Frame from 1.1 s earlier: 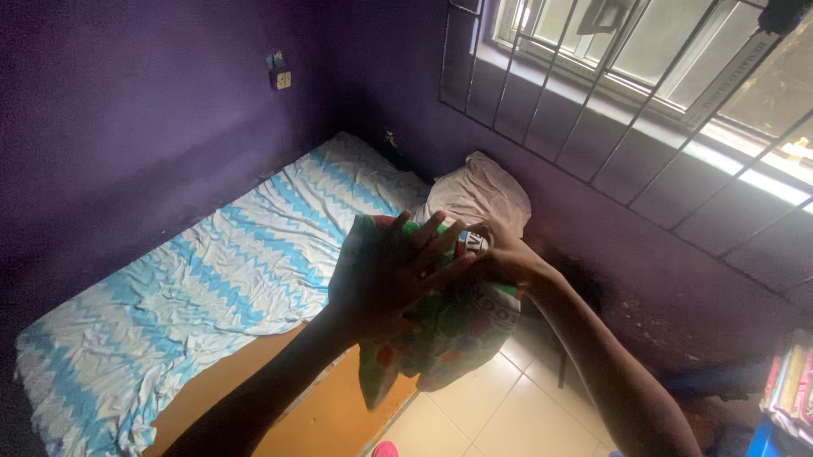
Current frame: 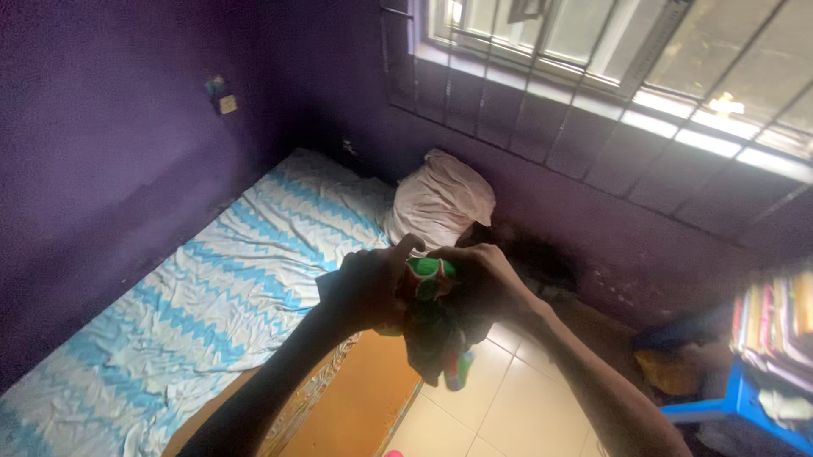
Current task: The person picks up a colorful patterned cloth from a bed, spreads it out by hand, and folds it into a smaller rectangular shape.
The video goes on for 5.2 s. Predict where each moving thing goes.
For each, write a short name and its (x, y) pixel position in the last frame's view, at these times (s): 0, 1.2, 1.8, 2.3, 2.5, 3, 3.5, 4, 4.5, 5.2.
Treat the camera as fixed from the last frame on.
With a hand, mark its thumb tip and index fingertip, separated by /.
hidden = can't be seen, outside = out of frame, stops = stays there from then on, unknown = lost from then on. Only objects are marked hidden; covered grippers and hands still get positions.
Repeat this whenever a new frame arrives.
green, red and blue patterned cloth: (429, 302) (445, 223) (419, 238) (486, 225) (507, 227) (555, 235) (549, 258) (551, 272) (584, 268) (612, 287)
left hand: (414, 304)/(419, 244) (451, 256)/(423, 232) (418, 254)/(409, 236) (489, 235)/(483, 218) (517, 246)/(508, 224) (550, 224)/(508, 184) (540, 251)/(528, 231) (544, 252)/(508, 228) (627, 273)/(617, 225) (608, 272)/(595, 244)
right hand: (441, 297)/(422, 249) (473, 257)/(484, 209) (467, 276)/(479, 215) (519, 246)/(519, 227) (548, 251)/(538, 233) (576, 243)/(575, 227) (569, 246)/(557, 226) (576, 262)/(550, 259) (602, 268)/(576, 263) (637, 283)/(610, 272)

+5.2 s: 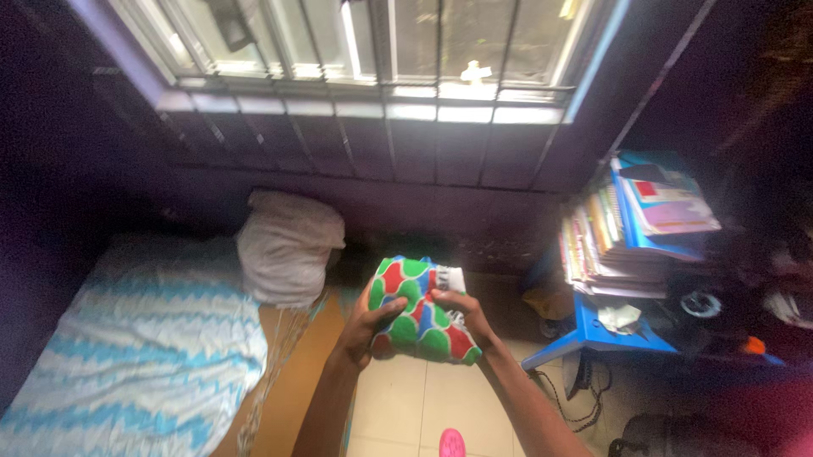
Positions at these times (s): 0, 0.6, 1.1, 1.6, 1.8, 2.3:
green, red and blue patterned cloth: (420, 310) (416, 308) (428, 357) (518, 436) outside outside
left hand: (402, 305)/(396, 270) (387, 303)/(384, 273) (401, 340)/(419, 326) (481, 409)/(499, 388) (532, 449)/(541, 433) outside
right hand: (440, 295)/(420, 290) (376, 340)/(391, 284) (383, 381)/(414, 331) (461, 443)/(513, 408) outside outside

